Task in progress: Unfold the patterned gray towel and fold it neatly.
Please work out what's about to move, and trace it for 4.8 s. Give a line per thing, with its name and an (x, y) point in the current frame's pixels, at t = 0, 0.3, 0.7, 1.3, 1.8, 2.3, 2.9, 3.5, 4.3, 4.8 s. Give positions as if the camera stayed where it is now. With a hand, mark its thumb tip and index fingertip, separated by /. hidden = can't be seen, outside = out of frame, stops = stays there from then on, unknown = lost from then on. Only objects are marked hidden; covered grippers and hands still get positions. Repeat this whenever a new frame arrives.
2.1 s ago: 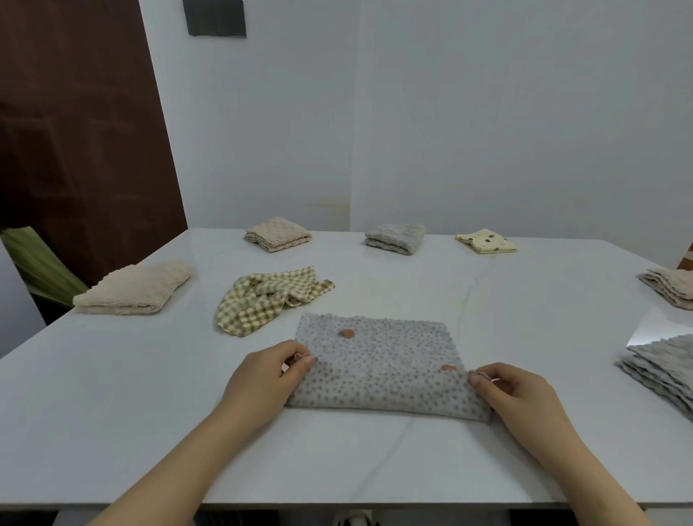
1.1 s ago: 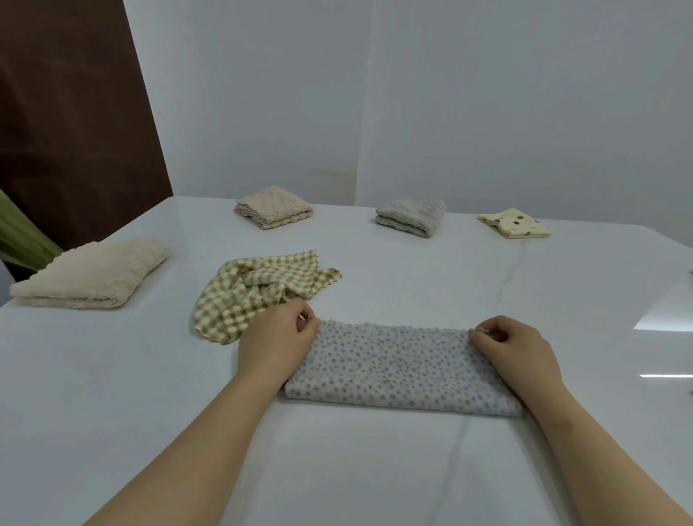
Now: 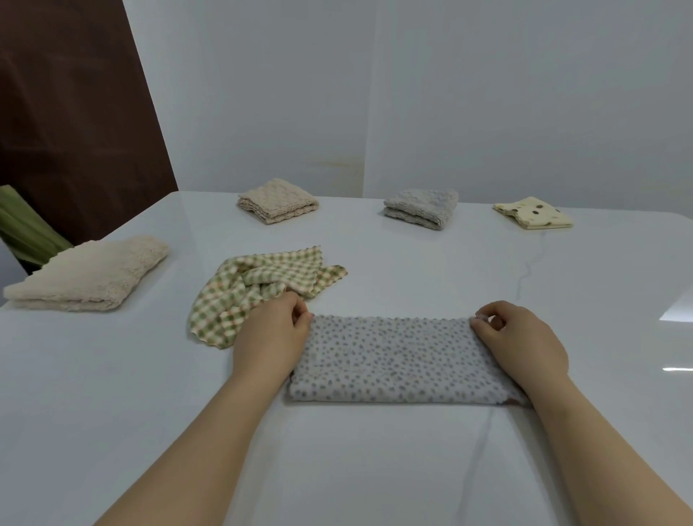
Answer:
gray dotted towel: (398, 360) (399, 363) (394, 351) (407, 347) (425, 349) (437, 333) (438, 331) (461, 337) (399, 342) (405, 345)
left hand: (309, 301)/(306, 307) (331, 308)/(313, 320) (309, 288)/(310, 285) (332, 326)/(340, 298) (438, 362)/(419, 316) (463, 343)/(428, 301) (410, 342)/(395, 302) (406, 332)/(404, 299) (370, 306)/(395, 302) (354, 307)/(369, 306)
right hand: (477, 312)/(474, 315) (471, 317)/(475, 324) (477, 309)/(486, 309) (486, 328)/(488, 288) (464, 356)/(488, 292) (477, 345)/(510, 295) (514, 318)/(521, 325) (544, 293)/(553, 297) (397, 331)/(405, 340) (427, 311)/(418, 323)

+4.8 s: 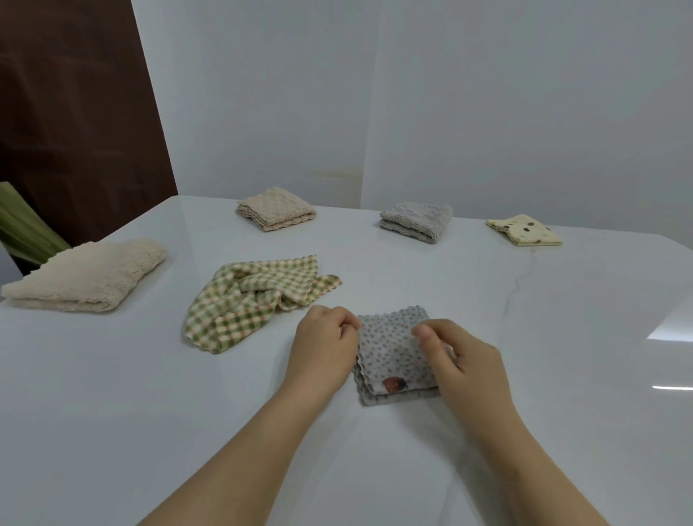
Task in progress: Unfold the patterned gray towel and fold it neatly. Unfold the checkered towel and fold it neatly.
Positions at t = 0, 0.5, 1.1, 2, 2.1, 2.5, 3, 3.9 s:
gray dotted towel: (395, 356) (391, 352) (390, 354) (465, 480) (479, 503) outside (553, 513) (553, 513)
green and cream checkered towel: (253, 298) (253, 298) (253, 298) (253, 298) (253, 298) (253, 298) (253, 298) (256, 323)
left hand: (347, 317)/(361, 317) (369, 349)/(369, 313) (382, 355)/(377, 318) (457, 444)/(441, 415) (454, 442)/(453, 433) (494, 507)/(493, 485) (294, 350)/(310, 342) (201, 346)/(209, 359)
right hand: (416, 323)/(407, 334) (407, 344)/(406, 325) (398, 344)/(403, 311) (517, 466)/(514, 438) (541, 494)/(535, 459) outside/(594, 511) (364, 390)/(357, 370) (173, 396)/(206, 367)

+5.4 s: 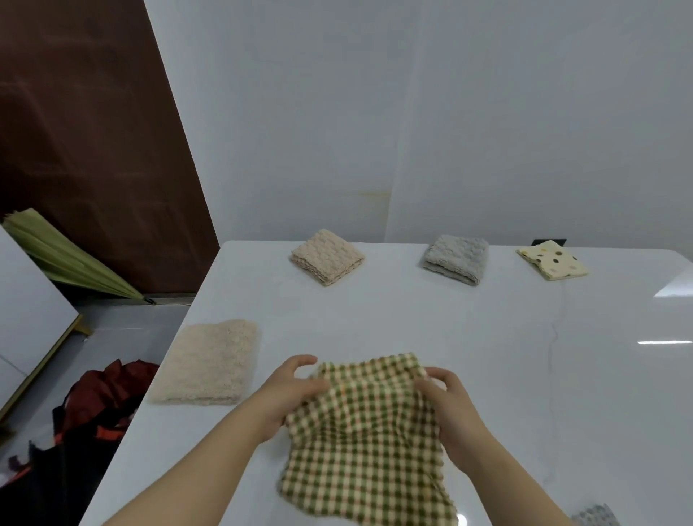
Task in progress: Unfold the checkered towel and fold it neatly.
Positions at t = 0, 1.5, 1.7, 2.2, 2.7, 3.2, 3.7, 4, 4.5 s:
green and cream checkered towel: (368, 439) (370, 410) (374, 413) (371, 404) (371, 405) (371, 400) (371, 403) (369, 402) (367, 422)
left hand: (330, 380)/(324, 363) (331, 342)/(341, 324) (347, 371)/(347, 343) (347, 444)/(347, 423) (312, 495)/(326, 477) (303, 501)/(316, 469) (299, 514)/(323, 457) (297, 498)/(311, 464) (304, 437)/(309, 440)
right hand: (412, 380)/(413, 372) (404, 370)/(397, 356) (405, 358)/(411, 338) (412, 453)/(415, 450) (416, 481)/(412, 465) (423, 468)/(419, 467) (431, 485)/(420, 464) (434, 476)/(424, 475) (422, 466)/(426, 482)

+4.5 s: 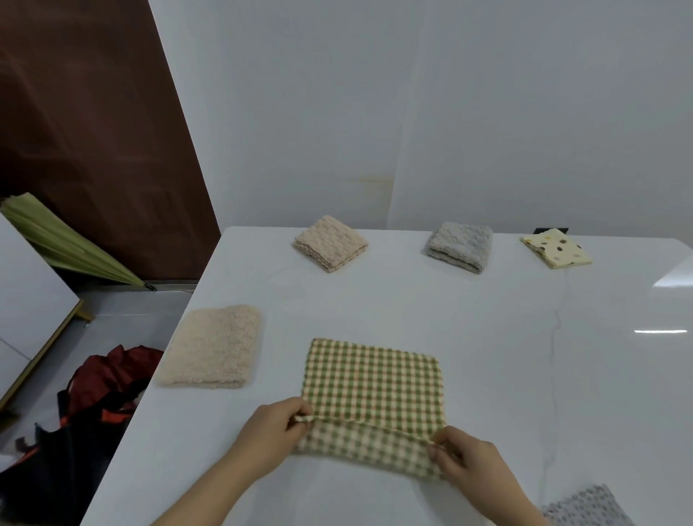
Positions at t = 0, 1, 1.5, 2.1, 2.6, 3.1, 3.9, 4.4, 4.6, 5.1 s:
green and cream checkered towel: (372, 406) (366, 399) (365, 397) (369, 399) (370, 399) (398, 406) (351, 395) (350, 404) (352, 405) (356, 407)
left hand: (310, 420)/(316, 423) (304, 361)/(306, 370) (304, 357)/(303, 365) (362, 418)/(353, 371) (392, 409)/(380, 374) (395, 422)/(388, 385) (316, 363)/(341, 384) (335, 401)/(335, 344) (340, 406)/(341, 379) (339, 435)/(339, 373)
right hand: (427, 448)/(432, 463) (423, 366)/(420, 374) (427, 358)/(426, 366) (399, 406)/(396, 410) (412, 416)/(437, 418) (453, 415)/(456, 415) (339, 405)/(337, 391) (359, 402)/(354, 403) (372, 391)/(366, 382) (376, 408)/(382, 381)

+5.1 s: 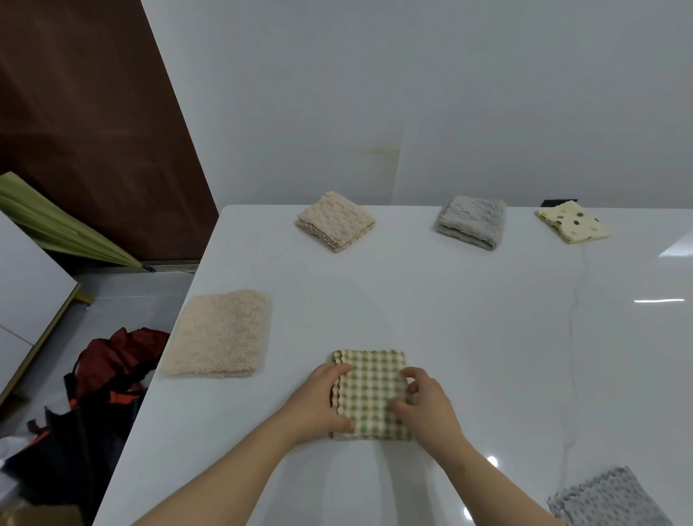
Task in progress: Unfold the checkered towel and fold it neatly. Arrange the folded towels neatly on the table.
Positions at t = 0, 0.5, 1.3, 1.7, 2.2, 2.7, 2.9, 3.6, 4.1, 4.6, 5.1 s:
green and cream checkered towel: (371, 394) (372, 395) (371, 418) (368, 432) (377, 495) (367, 525) outside outside outside outside outside
left hand: (356, 424)/(353, 360) (362, 397)/(358, 358) (344, 417)/(329, 423) (352, 462)/(362, 459) outside outside outside outside outside outside/(337, 517) (344, 510)/(342, 488)
right hand: (393, 395)/(397, 367) (396, 398)/(407, 367) (401, 429)/(405, 442) (386, 467)/(404, 426) outside outside outside outside outside outside/(381, 512) outside/(409, 487)

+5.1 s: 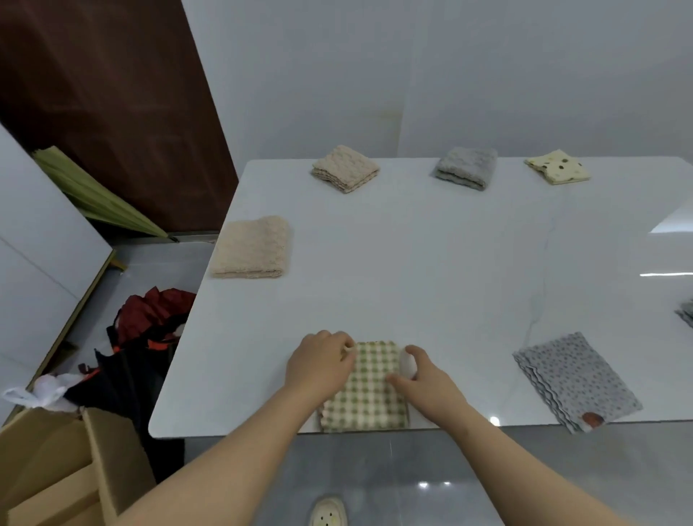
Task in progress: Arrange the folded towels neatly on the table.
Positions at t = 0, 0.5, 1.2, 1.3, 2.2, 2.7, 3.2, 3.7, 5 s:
gray dotted towel: (577, 381) (577, 381) (567, 379) (561, 379) (554, 382) (555, 375) (551, 357) stops
green and cream checkered towel: (367, 386) (343, 384) (343, 384) (343, 384) (343, 384) (343, 384) (343, 384) (343, 384) (379, 353)
left hand: (354, 343)/(353, 337) (471, 355)/(470, 350) (547, 380)/(535, 356) (541, 379)/(534, 362) (536, 382)/(520, 347) (542, 380)/(519, 346) (529, 354)/(513, 328) (408, 337)/(415, 327) (354, 325)/(358, 312)
right hand: (389, 371)/(404, 343) (523, 356)/(510, 352) (617, 382)/(611, 357) (610, 380)/(601, 359) (596, 377)/(593, 365) (594, 377)/(585, 351) (592, 347)/(583, 327) (455, 361)/(449, 354) (412, 336)/(409, 323)

